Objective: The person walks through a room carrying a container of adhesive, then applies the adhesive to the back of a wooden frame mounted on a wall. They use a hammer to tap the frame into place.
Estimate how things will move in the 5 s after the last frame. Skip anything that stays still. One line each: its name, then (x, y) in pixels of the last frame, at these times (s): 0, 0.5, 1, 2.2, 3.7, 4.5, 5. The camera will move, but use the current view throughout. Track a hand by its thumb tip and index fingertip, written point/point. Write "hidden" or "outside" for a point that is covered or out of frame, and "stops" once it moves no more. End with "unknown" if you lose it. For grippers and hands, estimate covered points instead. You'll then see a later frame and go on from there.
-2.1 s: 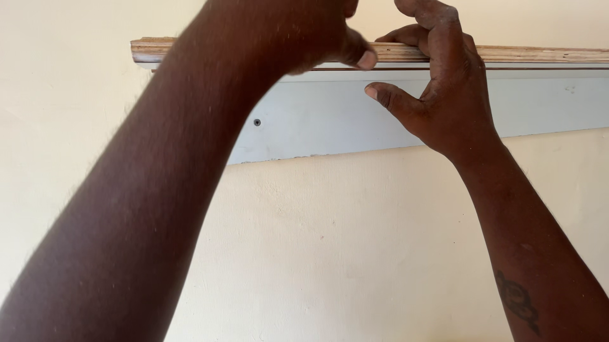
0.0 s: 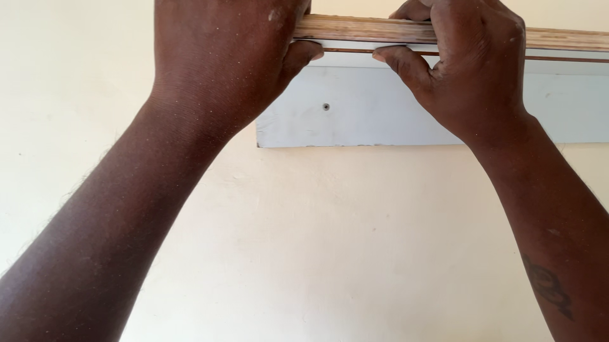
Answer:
left hand: (305, 47)/(281, 5) (280, 48)/(280, 18) (267, 52)/(266, 26) (287, 85)/(264, 33) (323, 76)/(276, 24) (347, 52)/(347, 32) (350, 73)/(351, 5)
right hand: (382, 56)/(416, 13) (296, 59)/(318, 3) (404, 63)/(435, 6) (396, 67)/(431, 20) (390, 82)/(446, 27) (379, 74)/(439, 53) (376, 92)/(374, 64)

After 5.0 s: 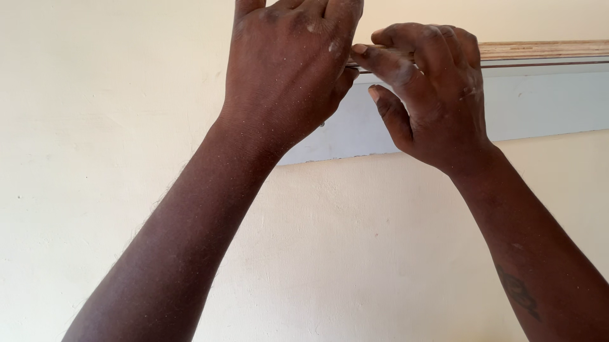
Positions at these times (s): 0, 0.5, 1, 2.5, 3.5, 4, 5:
left hand: (342, 62)/outside (338, 50)/outside (323, 30)/(319, 23) (382, 8)/(362, 27) (325, 8)/(313, 18) (296, 63)/(262, 22) (293, 90)/(264, 60)
right hand: (368, 78)/(364, 52) (394, 49)/(381, 48) (454, 55)/(477, 38) (290, 106)/(310, 68) (320, 146)/(337, 110) (449, 83)/(546, 43) (474, 20)/outside

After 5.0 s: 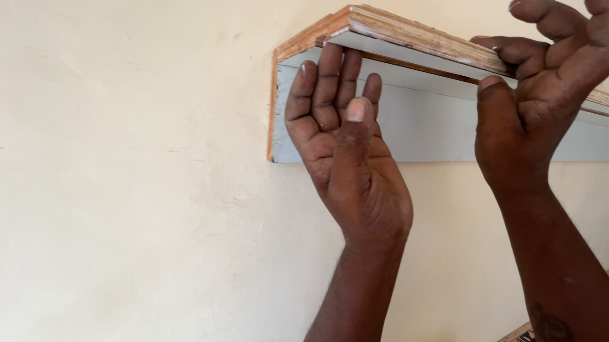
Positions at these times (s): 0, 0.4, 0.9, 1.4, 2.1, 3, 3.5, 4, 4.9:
left hand: (353, 109)/(307, 65) (391, 106)/(352, 74) (436, 111)/(411, 81) (464, 121)/(449, 101) (379, 192)/(378, 190) (260, 193)/(260, 189) (258, 204)/(262, 199) (176, 321)/(177, 330) outside
right hand: (497, 79)/(568, 26) (501, 82)/(567, 17) (499, 80)/(599, 26) (503, 74)/outside (492, 72)/outside (469, 96)/(461, 67) (379, 224)/(360, 167) outside outside

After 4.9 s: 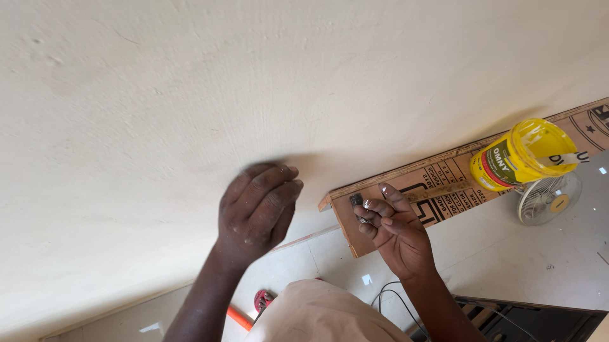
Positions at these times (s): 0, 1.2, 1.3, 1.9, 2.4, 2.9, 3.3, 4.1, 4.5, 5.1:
left hand: (295, 185)/(297, 185) (320, 207)/(320, 196) (322, 206)/(322, 195) (324, 197)/(332, 203) (321, 197)/(329, 202) (319, 197)/(327, 202) (321, 198)/(329, 200) (325, 213)/(310, 221) (350, 217)/(339, 196) (348, 216)/(338, 198)
right hand: (387, 219)/(384, 187) (366, 215)/(376, 186) (366, 215)/(375, 186) (358, 220)/(366, 192) (358, 222)/(366, 192) (360, 220)/(368, 191) (364, 218)/(372, 190) (369, 194)/(372, 170) (360, 197)/(362, 179) (373, 194)/(361, 177)

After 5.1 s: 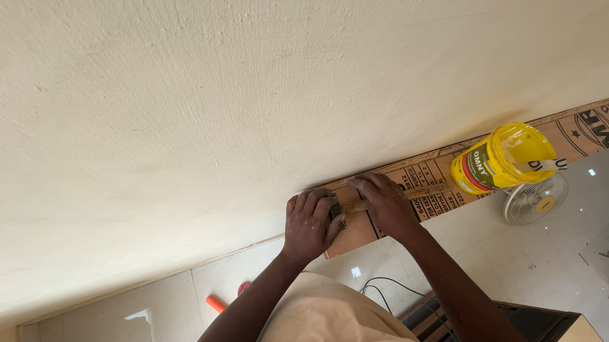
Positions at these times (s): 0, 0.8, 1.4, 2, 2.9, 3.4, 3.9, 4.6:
hammer with wooden handle: (387, 200) (387, 200) (387, 200) (387, 200) (387, 200) (387, 200) (386, 202) (401, 217)
left hand: (341, 216)/(332, 200) (339, 218)/(331, 203) (338, 218)/(330, 202) (340, 219)/(333, 203) (341, 220)/(333, 203) (341, 220)/(334, 204) (337, 217)/(330, 203) (319, 201)/(308, 185)
right hand: (364, 196)/(353, 181) (379, 189)/(362, 179) (366, 192)/(359, 180) (374, 188)/(366, 180) (362, 203)/(362, 184) (362, 204)/(365, 187) (355, 214)/(363, 186) (370, 223)/(381, 211)

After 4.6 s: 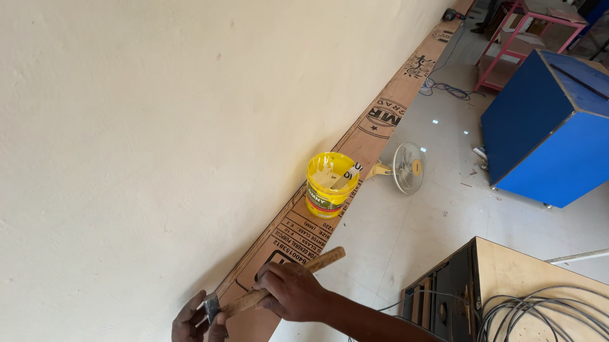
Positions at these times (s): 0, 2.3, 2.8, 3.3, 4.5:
hammer with wooden handle: (272, 287) outside (192, 320) (197, 274) (252, 184)
left hand: (220, 309)/(203, 299) (118, 341)/(120, 338) (143, 311)/(136, 298) outside unknown

